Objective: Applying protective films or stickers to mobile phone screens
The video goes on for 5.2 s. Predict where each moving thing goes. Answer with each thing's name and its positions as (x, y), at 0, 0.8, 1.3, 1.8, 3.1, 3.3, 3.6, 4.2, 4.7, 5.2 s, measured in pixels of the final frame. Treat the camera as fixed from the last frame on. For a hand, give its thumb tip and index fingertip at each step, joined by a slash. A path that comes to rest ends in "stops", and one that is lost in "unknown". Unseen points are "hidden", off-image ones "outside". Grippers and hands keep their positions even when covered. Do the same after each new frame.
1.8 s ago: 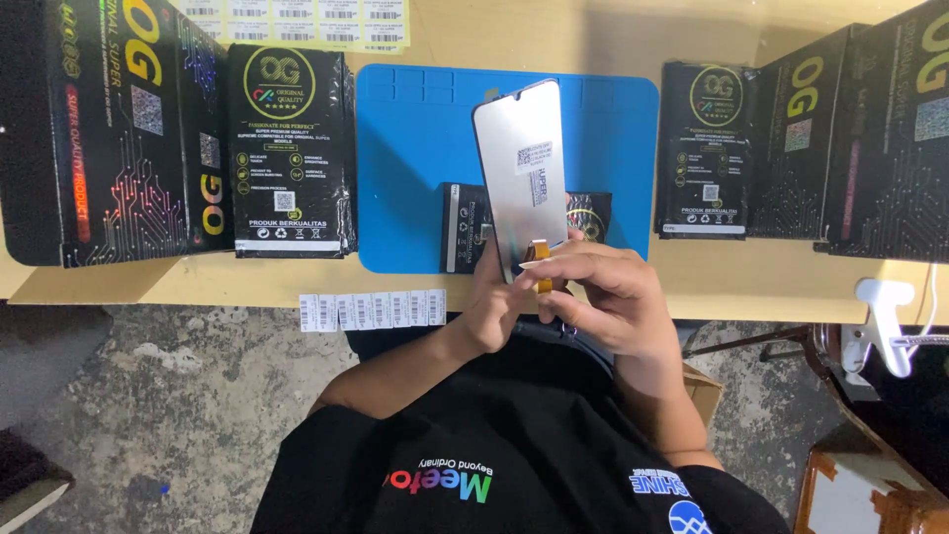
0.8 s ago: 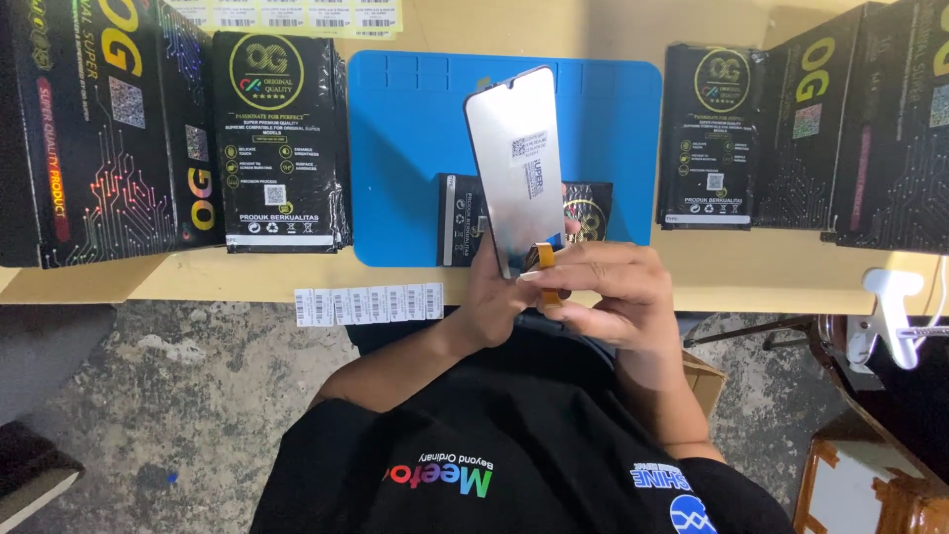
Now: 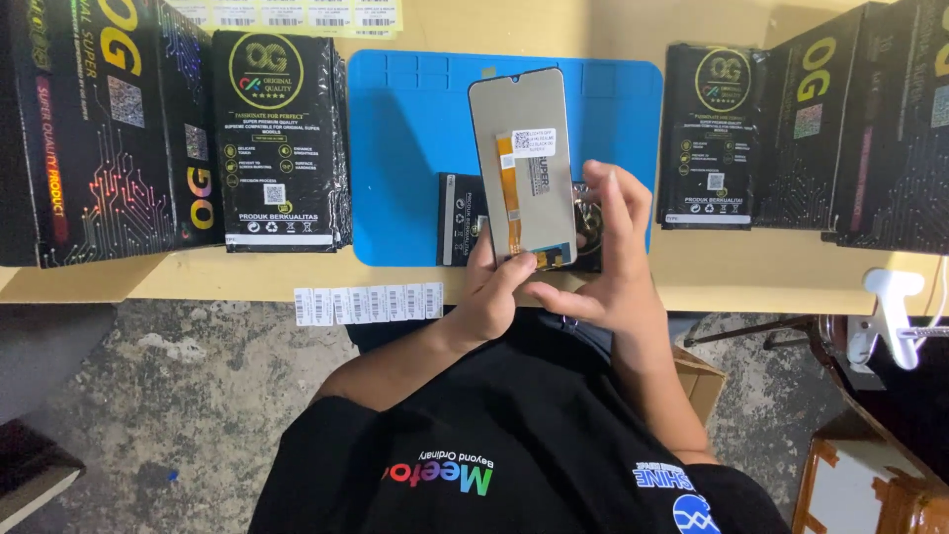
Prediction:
phone screen with orange flex cable: (523, 169) (527, 173) (531, 179) (605, 182) (602, 183) (586, 163) (576, 157) (623, 201) (643, 203) (607, 181)
clear protective film with OG logo: hidden hidden hidden (605, 182) (598, 186) (571, 221) (588, 276) (665, 254) (668, 258) (628, 245)
left hand: (526, 252)/(529, 205) (527, 261)/(527, 205) (546, 260)/(535, 190) (597, 284)/(556, 200) (570, 274)/(580, 251) (574, 255)/(579, 239) (567, 247)/(570, 238) (566, 283)/(585, 268) (572, 287)/(570, 213) (533, 256)/(514, 164)
right hand: (521, 278)/(607, 175) (553, 270)/(622, 179) (566, 282)/(570, 223) (604, 226)/(600, 198) (626, 161)/(629, 172) (586, 275)/(581, 271) (641, 335)/(640, 333) (771, 214)/(760, 219) (766, 245)/(761, 249) (726, 237)/(721, 233)

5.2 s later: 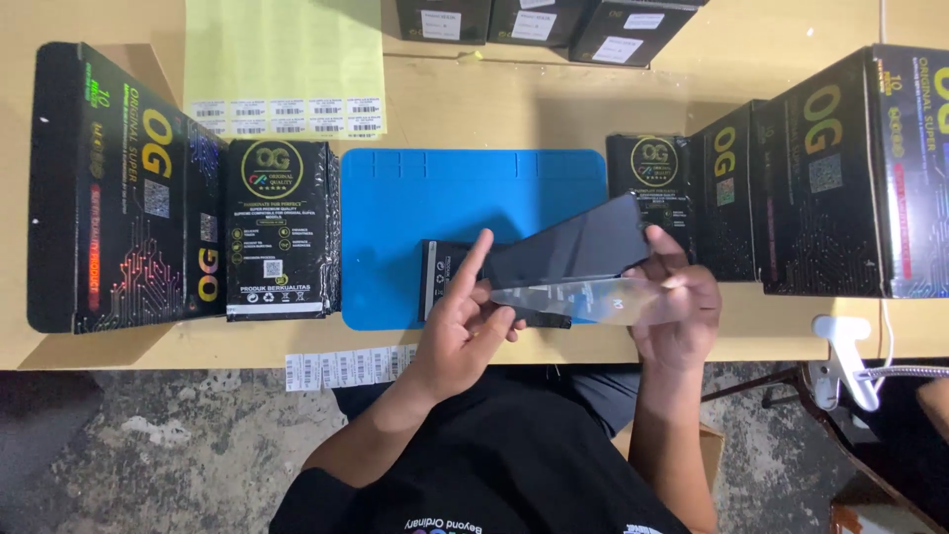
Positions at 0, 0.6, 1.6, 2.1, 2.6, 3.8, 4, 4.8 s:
phone screen with orange flex cable: (566, 249) (528, 238) (517, 249) (522, 257) (512, 263) (505, 293) (510, 298) (511, 301)
clear protective film with OG logo: (590, 303) (544, 314) (532, 322) (530, 293) (512, 265) (506, 290) (510, 292) (519, 287)
left hand: (506, 315)/(486, 238) (447, 291)/(428, 216) (441, 304)/(432, 236) (436, 299)/(428, 231) (425, 297)/(419, 229) (418, 296)/(432, 264) (426, 299)/(439, 272) (426, 296)/(444, 284)
right hand: (675, 293)/(671, 290) (629, 311)/(622, 314) (613, 312)/(606, 315) (627, 301)/(622, 302) (618, 274)/(623, 265) (599, 293)/(595, 293) (601, 285)/(599, 285) (608, 273)/(605, 273)

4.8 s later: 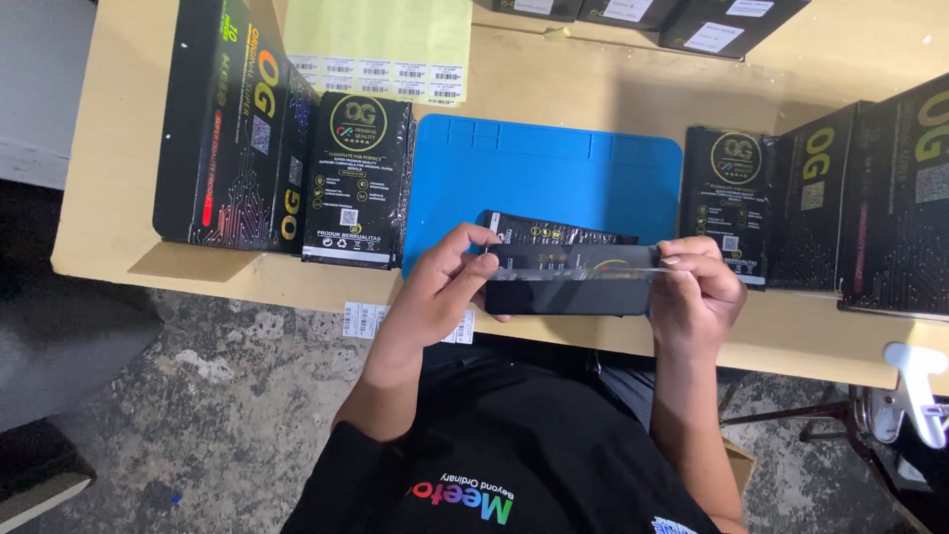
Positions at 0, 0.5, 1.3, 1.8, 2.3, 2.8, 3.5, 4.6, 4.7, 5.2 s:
phone screen with orange flex cable: (568, 280) (561, 284) (558, 282) (569, 300) (571, 306) (559, 256) (578, 225) (637, 217) stops
clear protective film with OG logo: (578, 267) (574, 270) (567, 266) (576, 287) (589, 309) (562, 248) (582, 212) (640, 209) (643, 213) (640, 221)
left hand: (488, 262)/(506, 254) (482, 265)/(509, 248) (483, 268)/(508, 245) (490, 282)/(513, 260) (502, 285)/(527, 267) (489, 268)/(502, 242) (515, 281)/(509, 211) (580, 286)/(580, 233) (584, 290)/(587, 245) (594, 291)/(599, 256)
right hand: (671, 265)/(668, 266) (661, 266)/(659, 267) (659, 255)/(654, 255) (681, 278)/(675, 282) (702, 323)/(693, 338) (710, 289)/(706, 304) (540, 368)/(532, 281) (599, 305)/(618, 254) (609, 293)/(624, 253) (628, 269)/(629, 255)

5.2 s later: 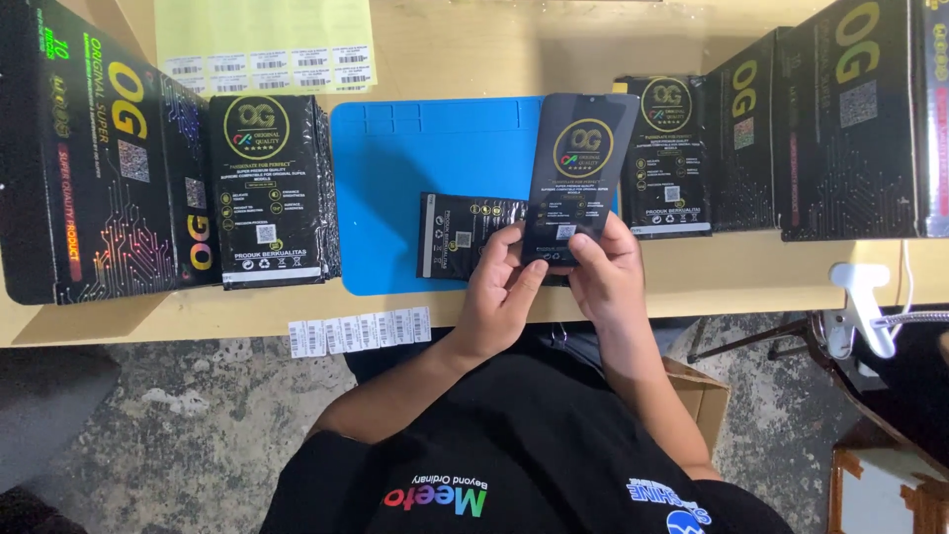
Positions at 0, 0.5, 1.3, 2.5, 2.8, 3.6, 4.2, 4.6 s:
phone screen with orange flex cable: (578, 184) (586, 190) (589, 194) (573, 198) (562, 210) (554, 220) stops
clear protective film with OG logo: (578, 181) (586, 187) (589, 193) (573, 198) (562, 210) (554, 220) stops
left hand: (542, 263)/(542, 225) (546, 267)/(547, 234) (543, 267)/(545, 237) (543, 269)/(543, 242) (540, 264)/(535, 231) (515, 247)/(534, 239) (539, 260)/(542, 238) (538, 260)/(541, 249)
right hand: (574, 233)/(574, 217) (601, 225)/(579, 229) (586, 222)/(582, 219) (589, 251)/(566, 223) (555, 263)/(555, 230) (550, 271)/(548, 235) stops

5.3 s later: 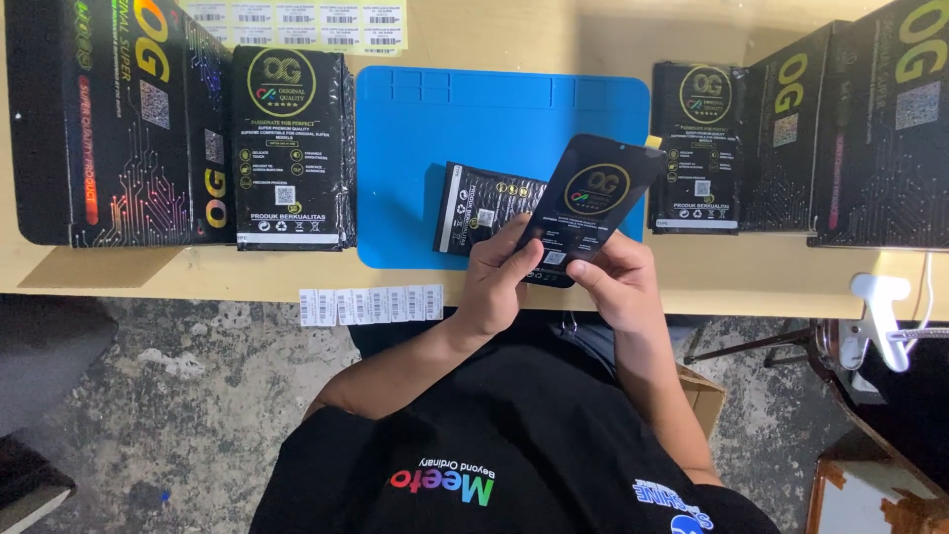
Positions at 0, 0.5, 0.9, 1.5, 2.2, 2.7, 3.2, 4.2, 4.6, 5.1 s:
phone screen with orange flex cable: (586, 212) (584, 210) (586, 206) (597, 222) (602, 227) (599, 222) (604, 222) (579, 253) (577, 254) (573, 261)
clear protective film with OG logo: (586, 212) (584, 210) (586, 206) (597, 222) (602, 227) (599, 222) (604, 222) (579, 253) (577, 254) (573, 261)
left hand: (541, 239)/(563, 235) (527, 234)/(562, 225) (527, 234)/(570, 216) (570, 262)/(580, 237) (567, 269)/(577, 254) (570, 262)/(579, 235) (572, 268)/(579, 243) (570, 259)/(577, 234) (561, 251)/(575, 248) (515, 231)/(566, 230)
right hand: (569, 264)/(570, 227) (568, 264)/(569, 229) (575, 261)/(580, 224) (598, 238)/(595, 212) (637, 226)/(608, 234) (619, 225)/(613, 177) (654, 198)/(616, 171) (584, 272)/(604, 201) (581, 279)/(594, 211) (581, 282)/(598, 211)

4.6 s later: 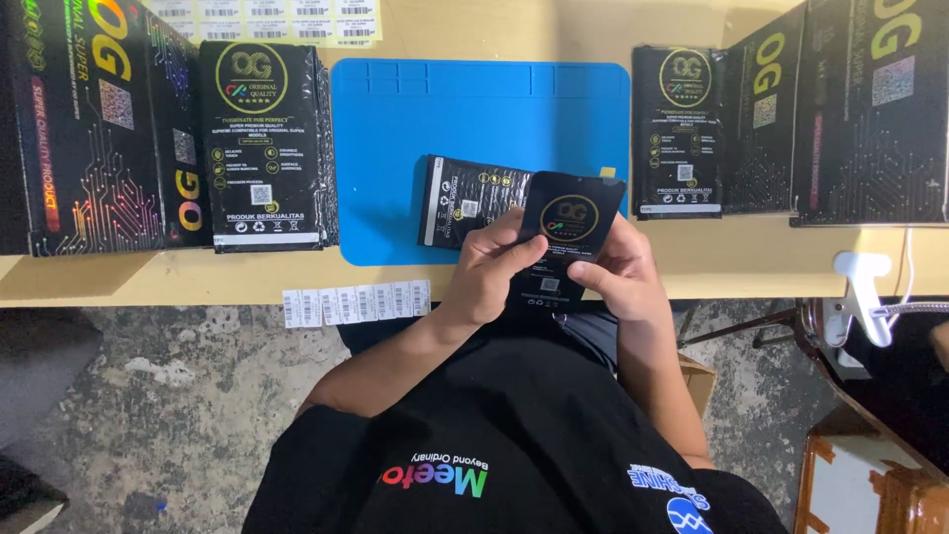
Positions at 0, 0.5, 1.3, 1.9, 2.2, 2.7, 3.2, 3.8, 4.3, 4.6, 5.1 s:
phone screen with orange flex cable: (564, 242) (560, 250) (550, 255) (552, 252) (600, 201) (534, 189) (435, 164) (222, 179) (284, 177) (532, 197) (555, 197)
clear protective film with OG logo: (564, 242) (560, 250) (550, 255) (552, 252) (600, 201) (534, 189) hidden hidden hidden hidden hidden
small white barcode sticker: (421, 297) (421, 297) (421, 297) (421, 297) (421, 297) (421, 297) (421, 297) (421, 297) (480, 291) (655, 259) (542, 209)
left hand: (547, 239)/(561, 236) (501, 221)/(551, 218) (544, 239)/(549, 203) (496, 212)/(531, 176) (524, 255)/(514, 176) (531, 279)/(526, 203) (406, 234)/(429, 174) (314, 290)/(228, 196) (345, 286)/(265, 204) (516, 297)/(519, 205) (526, 279)/(527, 213)
right hand: (570, 267)/(580, 198) (569, 271)/(584, 198) (560, 273)/(568, 201) (561, 266)/(572, 192) (607, 221)/(640, 143) (536, 234)/(574, 134) (470, 315)/(546, 239) (459, 362)/(423, 301) (557, 334)/(484, 306) (659, 266)/(691, 261) (527, 205)/(568, 229)

